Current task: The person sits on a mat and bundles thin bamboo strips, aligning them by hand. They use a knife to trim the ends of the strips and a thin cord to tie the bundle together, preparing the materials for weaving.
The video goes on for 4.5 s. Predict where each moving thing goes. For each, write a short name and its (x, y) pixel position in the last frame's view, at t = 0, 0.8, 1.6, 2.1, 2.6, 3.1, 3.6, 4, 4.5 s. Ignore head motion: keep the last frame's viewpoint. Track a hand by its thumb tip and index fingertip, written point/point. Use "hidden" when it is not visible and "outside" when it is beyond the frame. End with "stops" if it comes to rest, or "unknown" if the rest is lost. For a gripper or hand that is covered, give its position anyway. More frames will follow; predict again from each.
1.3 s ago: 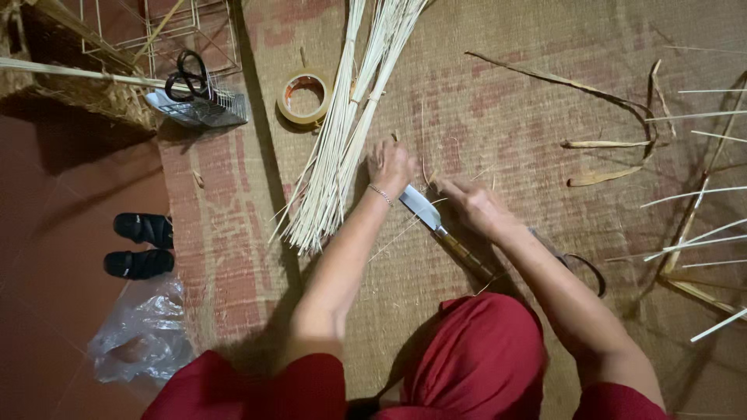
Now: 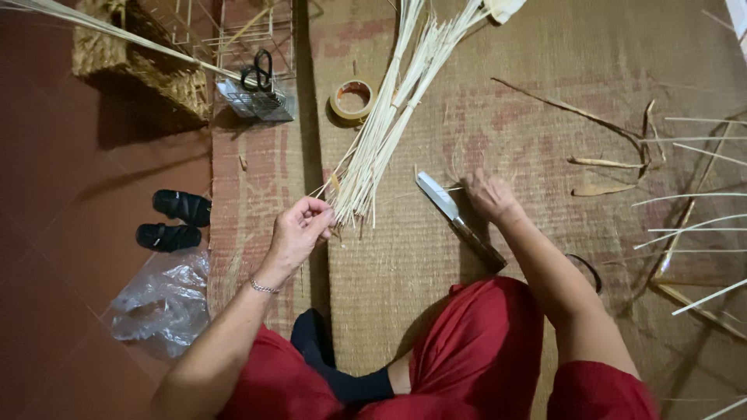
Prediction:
bunch of thin bamboo scraps: (334, 204) (297, 236) (225, 253) (196, 275) (114, 322) (59, 377) (88, 319) (115, 312) (103, 327)
left hand: (331, 214)/(331, 211) (320, 241)/(317, 217) (236, 250)/(240, 237) (237, 252)/(234, 256) (85, 323)/(87, 313) (27, 411)/(43, 391) (94, 354)/(97, 345) (107, 343)/(119, 326) (106, 324)/(105, 313)
right hand: (477, 187)/(475, 178) (331, 195)/(332, 181) (225, 271)/(229, 260) (162, 341)/(124, 333) (120, 318)/(145, 328) (88, 352)/(104, 361) (57, 278)/(45, 315) (53, 255)/(77, 281) (36, 290)/(53, 313)

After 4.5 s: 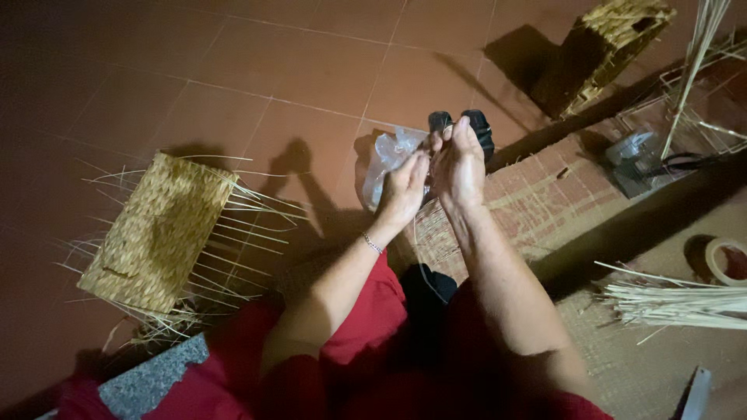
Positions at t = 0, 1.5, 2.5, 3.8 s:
bunch of thin bamboo scraps: (432, 166) (432, 185) (444, 185) (419, 152)
left hand: (427, 162)/(427, 154) (418, 187)/(422, 204) (426, 187)/(427, 187) (413, 166)/(414, 157)
right hand: (469, 117)/(452, 135) (453, 152)/(449, 153) (456, 160)/(450, 162) (424, 165)/(424, 164)

